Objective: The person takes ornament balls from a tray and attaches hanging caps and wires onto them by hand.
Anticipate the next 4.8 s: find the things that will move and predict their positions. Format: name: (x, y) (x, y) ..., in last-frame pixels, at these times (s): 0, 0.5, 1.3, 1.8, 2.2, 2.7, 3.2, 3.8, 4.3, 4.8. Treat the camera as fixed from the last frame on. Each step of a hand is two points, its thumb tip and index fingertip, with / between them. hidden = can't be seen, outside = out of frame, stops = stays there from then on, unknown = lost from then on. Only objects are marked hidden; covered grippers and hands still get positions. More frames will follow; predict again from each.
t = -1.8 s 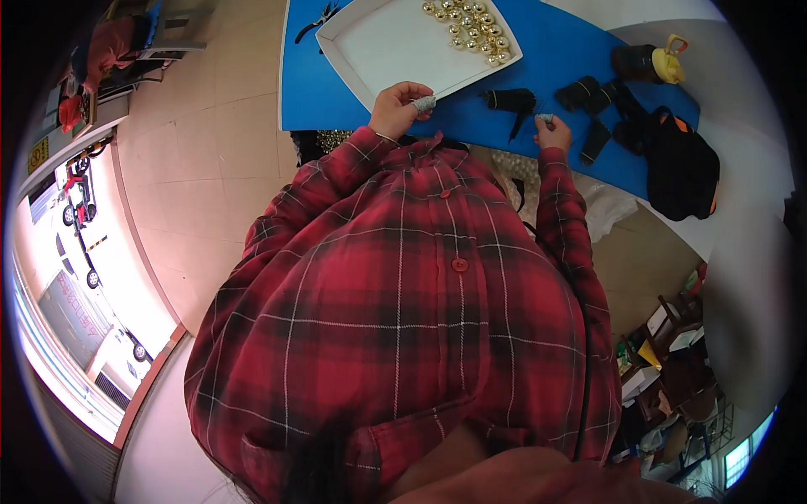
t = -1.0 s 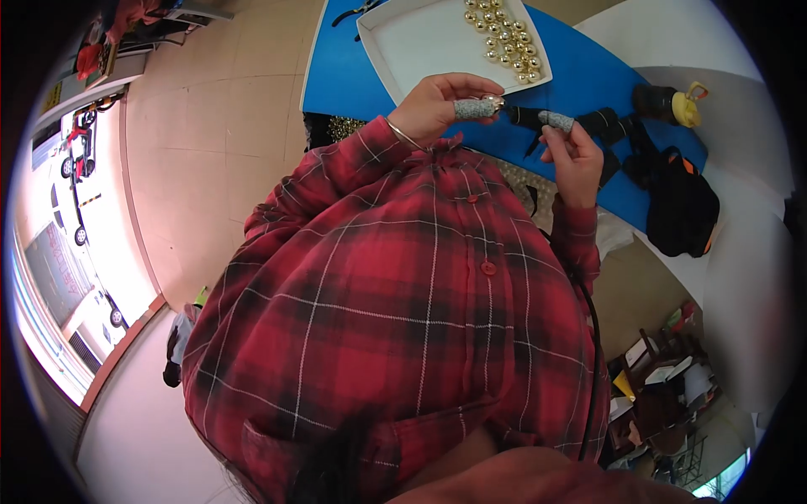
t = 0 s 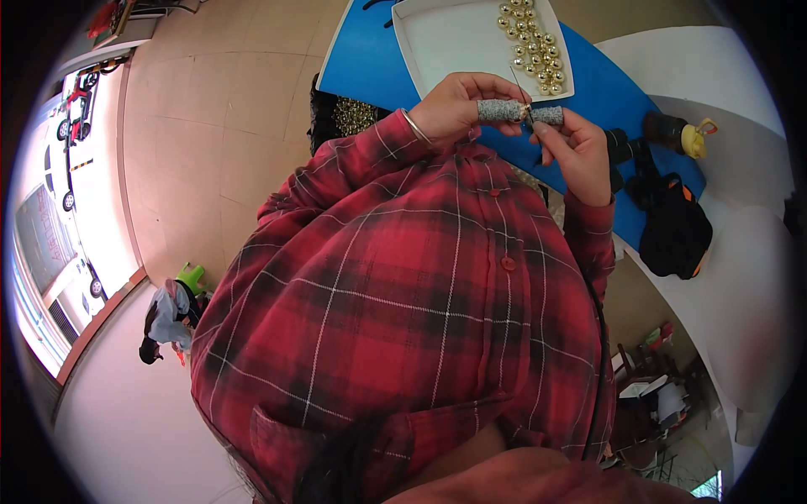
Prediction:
gold ornament ball: (523, 112) (523, 110) (526, 97) (522, 98) (518, 98) (513, 100) (512, 99) (504, 93) (513, 104) (512, 119)
thin black hanging wire: (522, 97) (523, 96) (531, 112) (534, 120) (530, 115) (528, 113) (531, 105) (527, 98) (535, 96) (529, 98)
right hand: (540, 129)/(532, 122) (547, 128)/(540, 129) (538, 106)/(533, 107) (537, 102)/(534, 104) (537, 111)/(536, 110) (537, 121)/(553, 123) (539, 115)/(542, 108) (529, 114)/(535, 108) (544, 120)/(549, 121) (542, 122)/(548, 127)

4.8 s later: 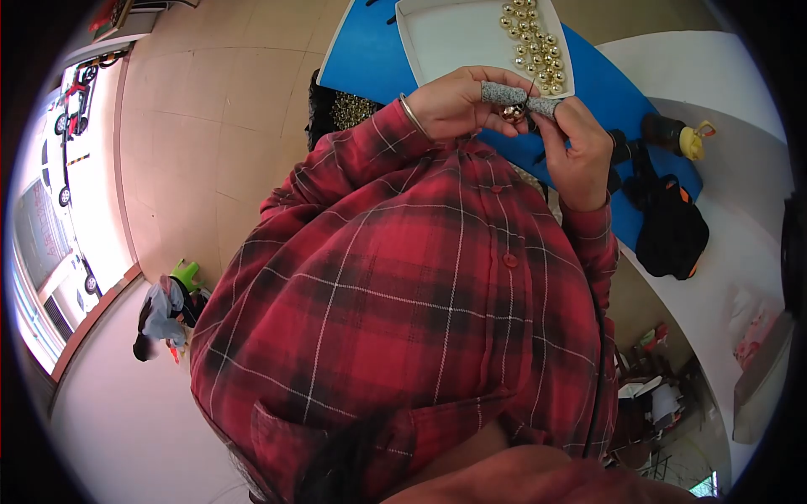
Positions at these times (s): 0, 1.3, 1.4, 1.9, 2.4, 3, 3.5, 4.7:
gold ornament ball: (512, 113) (515, 109) (515, 109) (517, 107) (520, 107) (527, 106) stops
thin black hanging wire: (530, 93) (522, 99) (522, 99) (523, 94) (529, 113) (533, 107) stops
left hand: (515, 93)/(530, 96) (515, 111)/(519, 96) (516, 110)/(519, 95) (513, 106)/(517, 92) (518, 100)/(525, 85) (519, 108)/(527, 92) (518, 116)/(528, 96) (517, 116)/(527, 95)
right hand: (542, 117)/(548, 122) (538, 121)/(542, 124) (538, 121)/(539, 122) (535, 123)/(534, 118) (539, 123)/(547, 106) stops

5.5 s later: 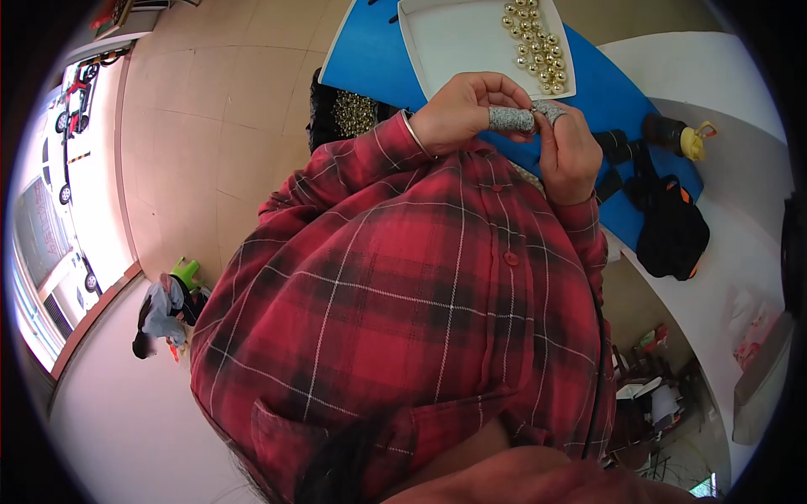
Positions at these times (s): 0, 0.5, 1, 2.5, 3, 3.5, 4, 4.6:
thin black hanging wire: (535, 110) (535, 109) (540, 106) (541, 102) (544, 106) (543, 107) (543, 102) (543, 96)
right hand: (539, 119)/(542, 108) (535, 116)/(542, 112) (540, 110)/(551, 119) (550, 114)/(557, 106) (554, 121)/(551, 102) (556, 122)/(554, 109) (557, 117)/(551, 118) (560, 121)/(563, 117)

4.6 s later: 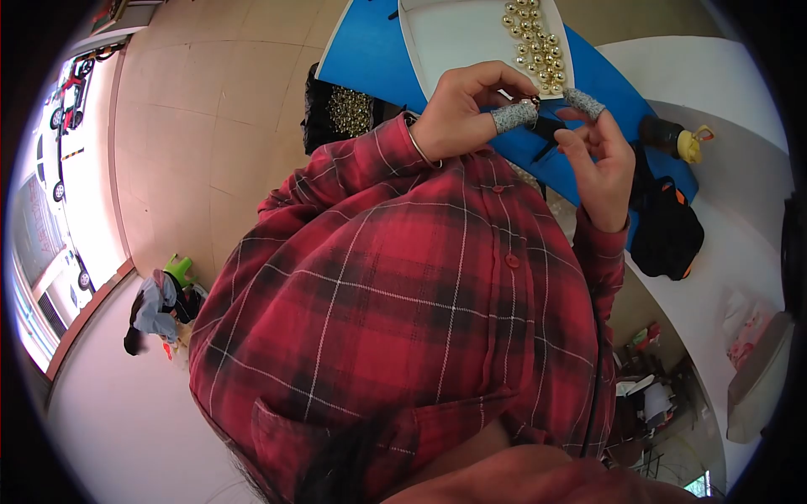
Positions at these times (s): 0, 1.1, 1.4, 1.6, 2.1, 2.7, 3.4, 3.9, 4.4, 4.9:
gold ornament ball: (533, 102) (538, 112) (538, 119) (536, 122) (531, 120) hidden hidden hidden hidden hidden
thin black hanging wire: (547, 98) (551, 114) (552, 118) (548, 119) (544, 118) hidden hidden hidden hidden hidden
left hand: (523, 117)/(535, 94) (527, 127)/(542, 107) (526, 131)/(546, 116) (521, 131)/(543, 118) (519, 130)/(538, 118) (379, 94)/(385, 88) (419, 57)/(429, 46) (505, 66)/(516, 62) (487, 72)/(495, 69) (471, 90)/(482, 84)
right hand: (564, 124)/(565, 120) (566, 119)/(564, 122) (563, 118)/(569, 126) (561, 118)/(561, 122) (568, 109)/(560, 106) (548, 117)/(544, 116) (538, 136)/(539, 136) (545, 200)/(549, 207) (549, 173)/(550, 174) (551, 154)/(553, 158)

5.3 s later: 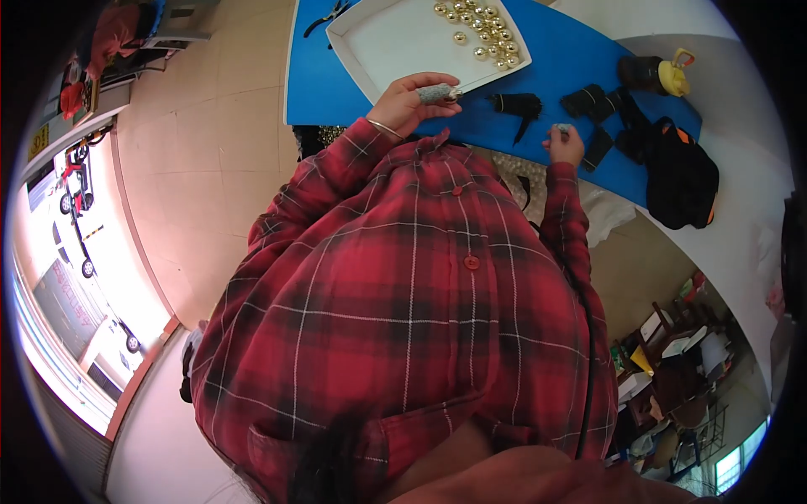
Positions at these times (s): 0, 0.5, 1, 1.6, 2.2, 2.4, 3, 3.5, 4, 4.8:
thin black hanging wire: hidden (495, 107) (459, 80) (455, 76) (454, 74) (452, 73) (452, 69) (469, 92) stops
left hand: (439, 92)/(453, 80) (455, 95)/(468, 77) (450, 102)/(462, 84) (445, 97)/(458, 81) (446, 93)/(457, 76) (446, 94)/(456, 77) (447, 92)/(452, 73) (442, 96)/(454, 69) (450, 98)/(460, 74) (450, 104)/(458, 84)
right hand: (550, 127)/(552, 128) (513, 113)/(514, 113) (482, 111)/(480, 106) (491, 103)/(480, 101) (491, 98)/(484, 107) (488, 98)/(482, 106) (480, 93)/(474, 95) (476, 80)/(469, 82) (470, 84)/(471, 84) (481, 97)/(488, 98)

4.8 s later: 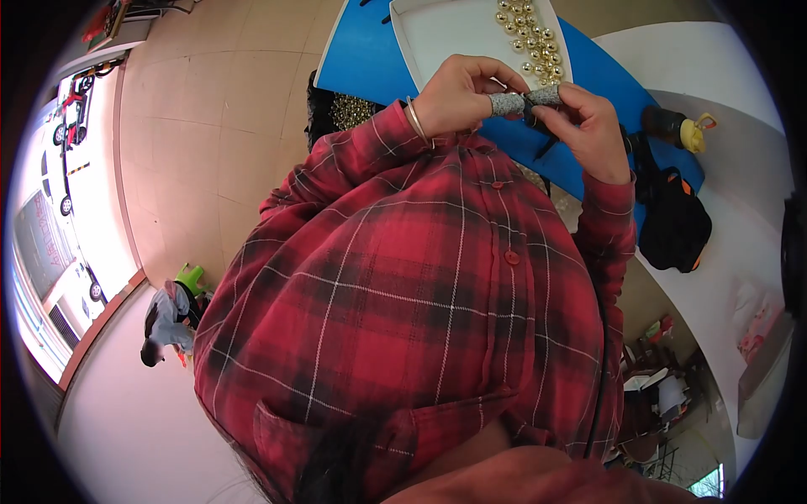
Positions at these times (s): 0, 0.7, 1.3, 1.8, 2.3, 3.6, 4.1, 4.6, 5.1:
gold ornament ball: (517, 97) (513, 87) (510, 89) (505, 85) (522, 110) (514, 107) (513, 105) (513, 103) (520, 106)
thin black hanging wire: (527, 105) (529, 95) (529, 89) (525, 88) (528, 90) (519, 94) (521, 96) (517, 83) (528, 112)
right hand: (541, 111)/(546, 114) (537, 106)/(536, 90) (534, 100)/(534, 92) (534, 103)/(540, 102) (540, 109)/(542, 110) (537, 115)/(542, 117) (536, 117)/(535, 114) (544, 121)/(542, 110) (531, 120)/(537, 101)

